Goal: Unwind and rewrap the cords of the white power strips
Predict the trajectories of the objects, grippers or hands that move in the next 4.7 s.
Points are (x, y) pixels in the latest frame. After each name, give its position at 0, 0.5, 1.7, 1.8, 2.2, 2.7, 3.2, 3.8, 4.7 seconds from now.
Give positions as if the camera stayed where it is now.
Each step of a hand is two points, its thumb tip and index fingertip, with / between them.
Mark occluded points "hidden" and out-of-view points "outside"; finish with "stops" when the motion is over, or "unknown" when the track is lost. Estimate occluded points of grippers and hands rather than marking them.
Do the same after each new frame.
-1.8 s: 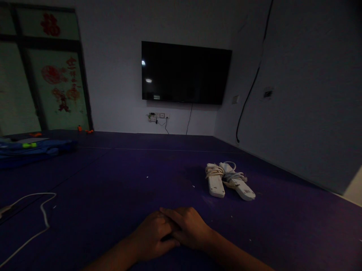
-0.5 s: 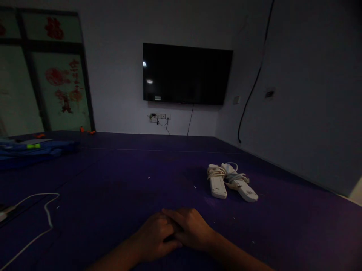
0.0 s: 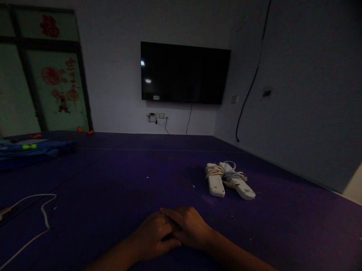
left hand: (180, 247)/(177, 239) (178, 243)/(177, 240) (172, 239)/(178, 240) (172, 239)/(178, 238) (173, 239)/(178, 238) (172, 239)/(178, 238) (174, 221)/(171, 220) (174, 224)/(161, 225) (172, 216)/(171, 219)
right hand: (172, 232)/(160, 211) (171, 233)/(160, 212) (174, 230)/(160, 211) (174, 230)/(160, 211) (174, 230)/(160, 211) (174, 230)/(160, 211) (173, 217)/(166, 205) (172, 214)/(175, 224) (171, 224)/(166, 223)

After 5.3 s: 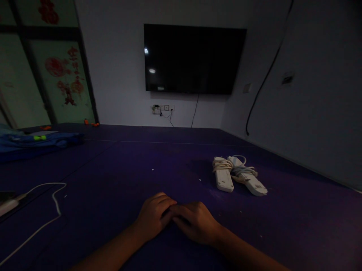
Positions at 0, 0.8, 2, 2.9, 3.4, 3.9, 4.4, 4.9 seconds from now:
left hand: (177, 211)/(179, 206) (175, 212)/(175, 215) (178, 213)/(171, 219) (174, 211)/(170, 216) (174, 211)/(171, 216) (174, 211)/(171, 216) (173, 209)/(167, 217) (172, 201)/(163, 214)
right hand: (176, 221)/(170, 215) (174, 224)/(168, 214) (175, 224)/(167, 217) (175, 223)/(168, 218) (175, 223)/(167, 214) (175, 223)/(166, 215) (175, 223)/(167, 214) (206, 175)/(211, 165)

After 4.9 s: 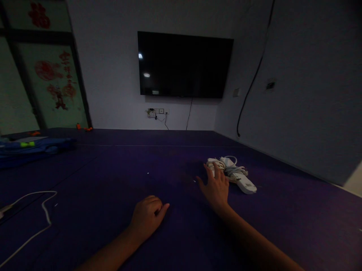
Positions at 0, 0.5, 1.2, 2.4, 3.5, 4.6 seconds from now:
white power strip with cream cord: (215, 172) (216, 173) (216, 172) (213, 172) (162, 194) (166, 196)
left hand: (168, 203)/(158, 217) (167, 203)/(159, 217) (169, 204)/(160, 217) (169, 203)/(160, 217) (169, 201)/(169, 189) (170, 199)/(170, 193)
right hand: (200, 176)/(205, 166) (210, 174)/(222, 167) (212, 179)/(219, 168) (213, 179)/(214, 167) (180, 199)/(172, 187) (176, 204)/(171, 188)

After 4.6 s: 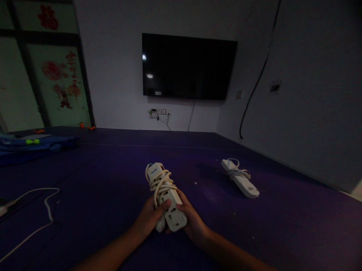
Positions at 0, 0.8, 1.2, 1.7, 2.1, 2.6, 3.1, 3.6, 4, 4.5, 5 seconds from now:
white power strip with cream cord: (166, 196) (166, 196) (166, 195) (168, 204) (168, 204) (166, 205) (159, 194) (164, 202) stops
left hand: (170, 200)/(170, 194) (160, 190)/(169, 193) (166, 194)/(167, 191) (169, 200)/(168, 196) (168, 200)/(167, 198) (167, 199)/(167, 199) (158, 190)/(161, 196) (163, 198)/(165, 197) stops
right hand: (176, 205)/(172, 189) (176, 201)/(172, 189) (174, 201)/(168, 192) (180, 195)/(177, 207) (183, 195)/(182, 202) (203, 171)/(196, 172) (211, 172)/(206, 174) (202, 181)/(199, 174) (199, 185)/(198, 175) (206, 185)/(205, 177) (182, 199)/(178, 190)

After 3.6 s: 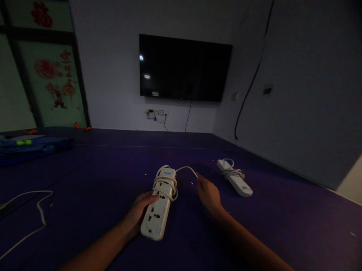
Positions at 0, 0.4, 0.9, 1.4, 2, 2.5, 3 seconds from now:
white power strip with cream cord: (161, 202) (161, 204) (161, 204) (161, 205) (165, 221) (165, 235) (162, 209)
left hand: (160, 198)/(162, 198) (161, 200)/(163, 198) (161, 200)/(162, 199) (161, 200)/(163, 198) (163, 213)/(170, 196) (162, 228)/(175, 216) (163, 201)/(167, 202)
right hand: (198, 181)/(195, 174) (195, 185)/(194, 175) (202, 185)/(201, 177) (179, 199)/(175, 190) (173, 211)/(173, 197) (179, 195)/(175, 194) (191, 185)/(187, 183)

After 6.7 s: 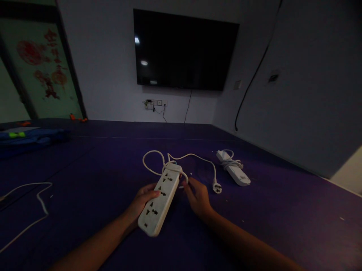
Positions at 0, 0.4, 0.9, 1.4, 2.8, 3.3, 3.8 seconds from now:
white power strip with cream cord: (162, 198) (162, 201) (163, 205) (163, 205) (163, 209) (150, 188) (146, 189)
right hand: (184, 183)/(184, 191) (191, 175)/(189, 184) (189, 177)/(187, 185) (189, 176)/(186, 182) (199, 168)/(201, 171) (195, 169)/(196, 173) (188, 173)/(188, 175)

